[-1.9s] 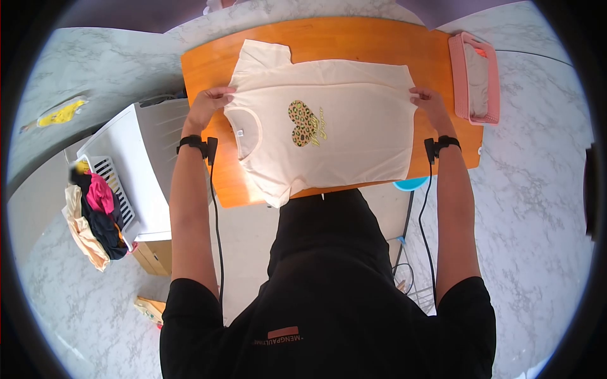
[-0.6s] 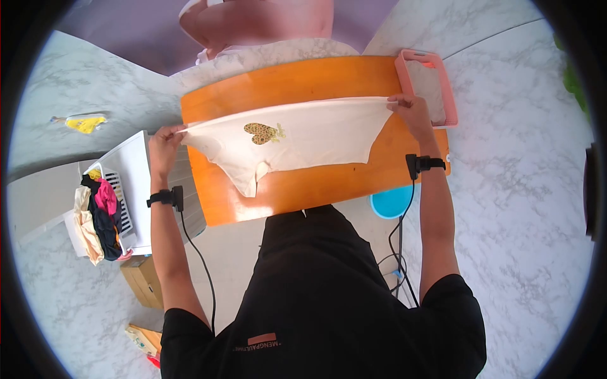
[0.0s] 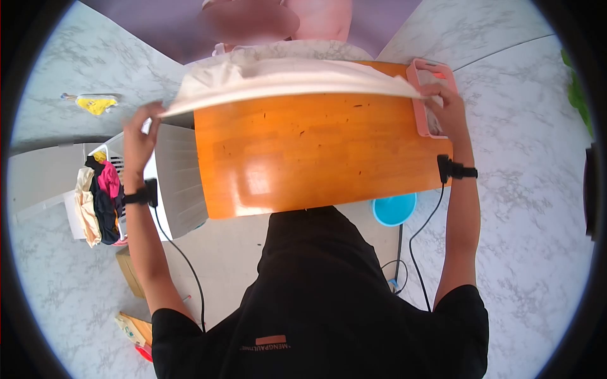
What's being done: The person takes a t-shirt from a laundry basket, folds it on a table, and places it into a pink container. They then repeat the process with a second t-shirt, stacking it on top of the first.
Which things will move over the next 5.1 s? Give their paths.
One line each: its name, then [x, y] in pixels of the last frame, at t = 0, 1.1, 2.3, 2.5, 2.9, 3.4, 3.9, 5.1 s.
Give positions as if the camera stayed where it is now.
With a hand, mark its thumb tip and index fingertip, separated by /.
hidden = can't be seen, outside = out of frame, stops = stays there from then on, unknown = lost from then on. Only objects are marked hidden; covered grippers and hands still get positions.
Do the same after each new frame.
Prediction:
cream t-shirt with leopard heart print: [294, 78] [306, 145] stops
left hand: [160, 117]/[163, 110] [252, 177]/[246, 159] [239, 149]/[235, 145] [239, 159]/[235, 155] [243, 171]/[235, 167] [241, 170]/[237, 174] [241, 178]/[235, 179] [270, 170]/[260, 152]
right hand: [424, 98]/[423, 93] [377, 161]/[377, 153] [377, 158]/[379, 155] [377, 163]/[380, 157] [377, 162]/[380, 157] [378, 163]/[381, 158] [378, 162]/[381, 156] [365, 164]/[362, 165]

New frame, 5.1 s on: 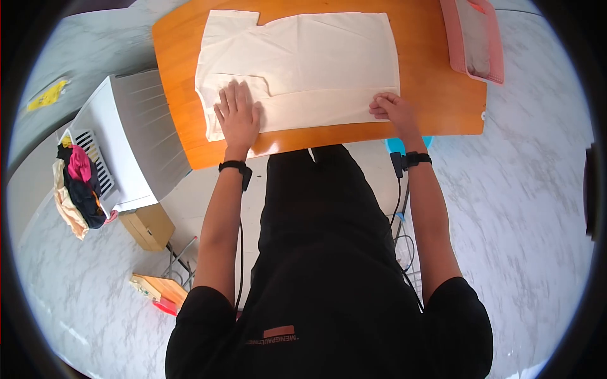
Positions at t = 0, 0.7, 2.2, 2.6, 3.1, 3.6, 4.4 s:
cream t-shirt with leopard heart print: [299, 73] [302, 78] [297, 100] [303, 99] [303, 97] stops
left hand: [257, 105]/[241, 84] [215, 34]/[204, 28] [213, 108]/[212, 107] [206, 93]/[207, 96] [203, 86]/[208, 85] [203, 85]/[207, 85] [202, 76]/[204, 77]
right hand: [383, 96]/[379, 97] [390, 41]/[393, 38] [390, 93]/[388, 94] [391, 95]/[392, 93] [395, 84]/[393, 80] [391, 77]/[391, 79] [401, 59]/[402, 58]

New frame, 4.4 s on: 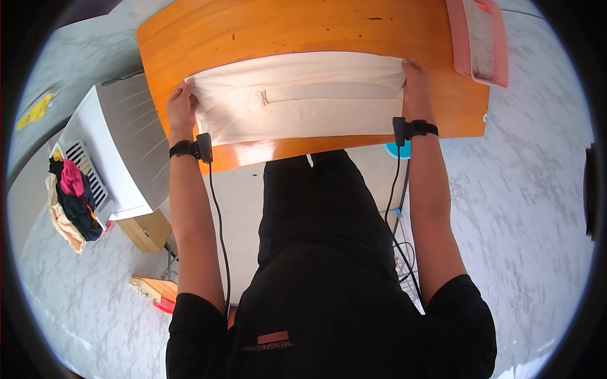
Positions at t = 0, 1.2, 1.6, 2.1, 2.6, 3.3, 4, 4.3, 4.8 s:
cream t-shirt with leopard heart print: [298, 97] [300, 92] [305, 87] [308, 89] [307, 90] [307, 89] [311, 93] [297, 93] [304, 88]
left hand: [191, 80]/[193, 81] [328, 123]/[334, 102] [327, 123]/[334, 100] [328, 104]/[337, 79] [331, 108]/[343, 83] [333, 96]/[337, 70] [307, 78]/[301, 54] [260, 92]/[252, 71] [217, 91]/[206, 74]
right hand: [403, 59]/[404, 58] [400, 76]/[413, 63] [399, 82]/[413, 66] [401, 74]/[414, 68] [404, 64]/[412, 58] [402, 80]/[411, 68] [430, 75]/[425, 66] [378, 77]/[370, 71] [390, 64]/[381, 62]

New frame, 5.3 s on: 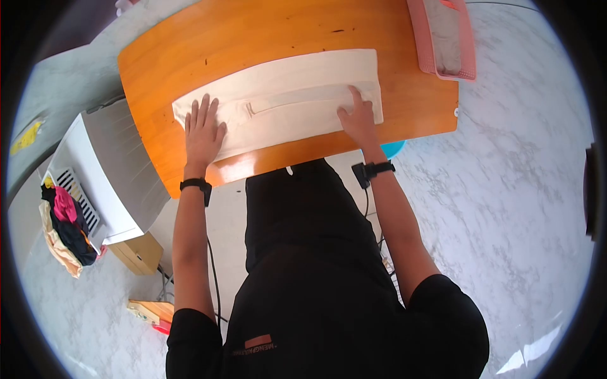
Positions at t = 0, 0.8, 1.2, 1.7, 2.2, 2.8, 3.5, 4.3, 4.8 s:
cream t-shirt with leopard heart print: [282, 99] [295, 86] [292, 96] [284, 115] [287, 115] [309, 86] [306, 79] [290, 98] [288, 121]
left hand: [222, 123]/[216, 100] [236, 145]/[225, 136] [234, 149]/[232, 141] [221, 175]/[236, 165] [224, 171]/[235, 166] [280, 40]/[288, 46] [276, 34]/[274, 28] [261, 122]/[262, 114] [268, 154]/[271, 143]
right hand: [343, 107]/[351, 87] [326, 158]/[324, 155] [284, 179]/[278, 168] [286, 193]/[282, 185] [281, 197]/[275, 193] [364, 72]/[353, 66] [362, 67]/[363, 66] [307, 134]/[311, 135] [320, 152]/[318, 147]

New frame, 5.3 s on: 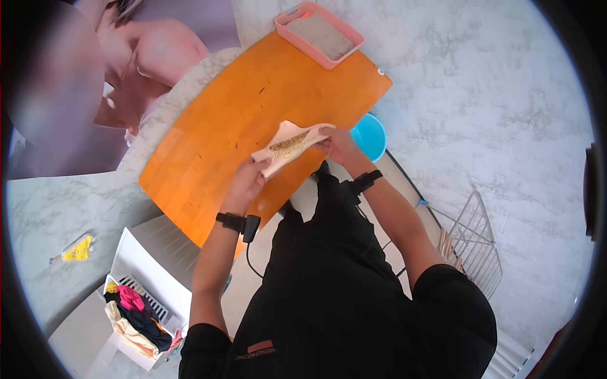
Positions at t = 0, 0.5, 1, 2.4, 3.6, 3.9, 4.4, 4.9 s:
cream t-shirt with leopard heart print: [289, 145] [340, 22] outside [317, 44] [322, 38] stops
plain cream t-shirt: [129, 333] [129, 333] [129, 333] [129, 333] [129, 333] [129, 333] [129, 333] [120, 345]
left hand: [267, 158]/[269, 152] [310, 16]/[312, 16] [318, 8]/[313, 5] [298, 133]/[296, 134] [289, 270]/[287, 266] [273, 280]/[272, 276] [181, 347]/[177, 343] [123, 369]/[120, 367]
right hand: [321, 129]/[314, 127] [365, 7]/[358, 8] outside [314, 34]/[310, 26] [321, 161]/[319, 158] [303, 165]/[302, 163] [261, 177]/[261, 174] [252, 185]/[254, 181]

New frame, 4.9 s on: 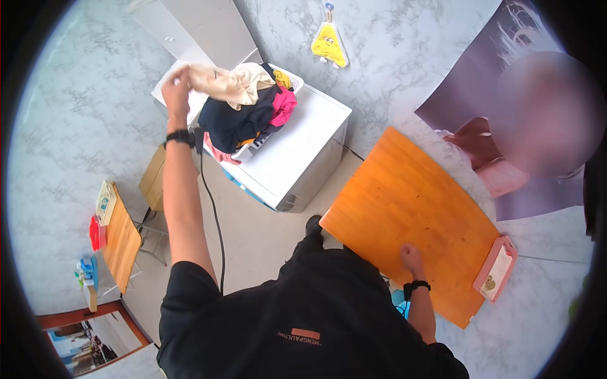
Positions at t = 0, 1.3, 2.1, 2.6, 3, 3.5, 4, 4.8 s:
plain cream t-shirt: [230, 82] [437, 217] [457, 260] [470, 250] [500, 277] [439, 246] [410, 226] [408, 229]
left hand: [185, 72]/[188, 68] [409, 150]/[409, 127] [462, 228]/[466, 225] [484, 206]/[490, 206] [489, 269]/[489, 265] [381, 244]/[386, 240] [370, 212]/[374, 199] [384, 210]/[391, 197]
right hand: [403, 248]/[403, 248] [473, 213]/[471, 206] [486, 256]/[487, 259] [502, 284]/[502, 278] [545, 276]/[548, 267] [433, 194]/[431, 189] [427, 260]/[430, 252] [432, 278]/[432, 280]

